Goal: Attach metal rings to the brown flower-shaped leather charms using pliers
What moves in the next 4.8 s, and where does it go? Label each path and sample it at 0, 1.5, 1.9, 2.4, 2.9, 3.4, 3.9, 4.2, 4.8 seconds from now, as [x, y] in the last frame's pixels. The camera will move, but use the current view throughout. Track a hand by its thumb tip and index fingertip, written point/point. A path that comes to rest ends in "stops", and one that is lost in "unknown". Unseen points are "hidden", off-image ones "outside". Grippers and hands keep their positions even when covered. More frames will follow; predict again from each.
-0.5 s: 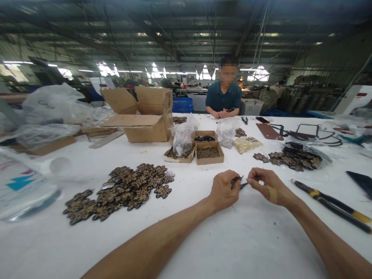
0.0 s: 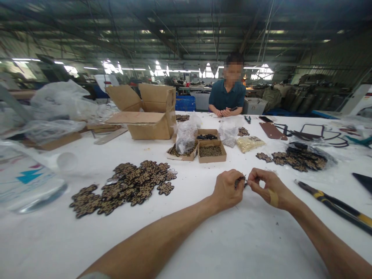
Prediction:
brown flower-shaped leather charm: [239, 181] [248, 181] [249, 183] [246, 182] [245, 182] [244, 182] [249, 183] stops
small metal ring: [246, 181] [254, 180] [252, 183] [249, 181] [249, 181] [249, 181] [251, 182] [251, 182] hidden
right hand: [250, 183]/[253, 186] [258, 179]/[259, 182] [254, 184]/[256, 189] [252, 182]/[253, 188] [251, 182]/[252, 186] [251, 182]/[253, 187] [252, 182]/[256, 189] [253, 183]/[257, 190] [290, 177]/[294, 178]

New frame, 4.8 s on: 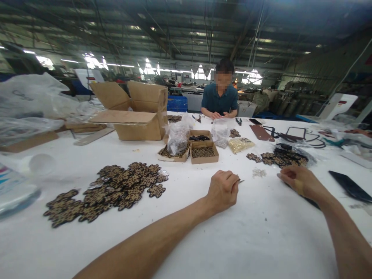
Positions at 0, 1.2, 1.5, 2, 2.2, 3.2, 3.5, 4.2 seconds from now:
yellow and black pliers: [308, 197] [308, 197] [308, 197] [298, 194] [292, 191] [260, 177] stops
brown flower-shaped leather charm: [239, 181] [243, 181] [237, 178] [229, 175] [225, 173] [244, 182] [245, 184] [238, 183]
left hand: [238, 183]/[240, 183] [241, 186]/[243, 186] [234, 178]/[236, 179] [229, 175]/[231, 175] [226, 172]/[229, 172] [241, 186]/[247, 186] [243, 187]/[247, 188] [242, 185]/[244, 186]
right hand: [278, 176]/[282, 177] [244, 183]/[245, 185] [284, 176]/[288, 172] [297, 195]/[303, 198] unknown

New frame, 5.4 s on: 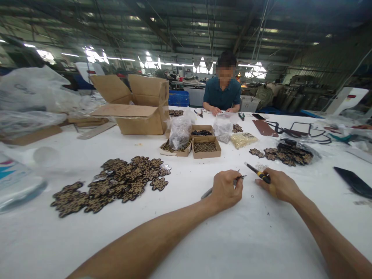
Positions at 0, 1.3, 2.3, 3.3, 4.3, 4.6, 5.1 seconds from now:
brown flower-shaped leather charm: [239, 178] [244, 182] [243, 178] [241, 182] [245, 185] [247, 185] [249, 187]
left hand: [241, 181]/[243, 182] [246, 186]/[248, 186] [244, 184]/[246, 184] [248, 185]/[250, 184] [249, 188]/[252, 189] stops
right hand: [258, 180]/[265, 178] [249, 184]/[253, 188] [259, 198]/[257, 199] [256, 183]/[258, 186] [253, 183]/[257, 189] stops

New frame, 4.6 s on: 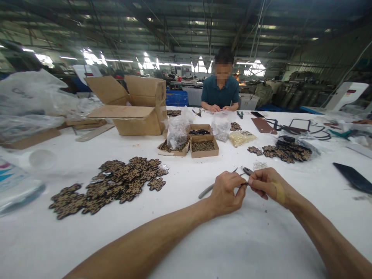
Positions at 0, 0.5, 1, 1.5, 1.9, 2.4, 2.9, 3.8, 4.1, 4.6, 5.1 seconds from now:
yellow and black pliers: [253, 176] [253, 176] [253, 176] [253, 176] [263, 183] [268, 176] [268, 165] [256, 169] [257, 170] [260, 170] [263, 173]
brown flower-shaped leather charm: [244, 184] [245, 185] [246, 187] [239, 181] [230, 171] [227, 165] [230, 163] [235, 168] [235, 169] [238, 171] [241, 175]
small metal ring: [248, 183] hidden hidden hidden hidden hidden hidden [242, 167] [242, 167] [245, 169] [248, 172]
left hand: [244, 188]/[247, 188] [246, 189]/[248, 188] [246, 192]/[249, 192] [243, 185]/[244, 185] [234, 173]/[235, 173] [230, 168]/[232, 167] [234, 168]/[236, 166] [240, 173]/[241, 173] [240, 173]/[241, 174] [242, 175]/[243, 177] [245, 179]/[247, 180]
right hand: [248, 183]/[251, 188] [251, 184]/[253, 190] [253, 187]/[256, 191] [257, 179]/[263, 180] [260, 187]/[266, 184] [262, 168]/[253, 167] [261, 170]/[258, 160] [263, 177]/[254, 155] [264, 175]/[255, 155] [271, 174]/[256, 155] [269, 172]/[260, 162]

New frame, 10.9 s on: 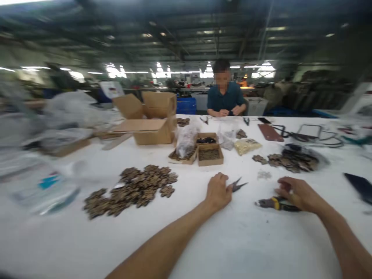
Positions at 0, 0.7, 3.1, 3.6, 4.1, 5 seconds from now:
grey needle-nose pliers: [234, 187] [234, 187] [234, 187] [234, 187] [234, 187] [221, 181]
brown flower-shaped leather charm: hidden hidden hidden [273, 159] [263, 166] [238, 182]
left hand: [235, 186]/[233, 182] [230, 180]/[231, 182] [232, 197]/[232, 196] [228, 183]/[229, 185] [229, 182]/[230, 185] [224, 174]/[223, 174]

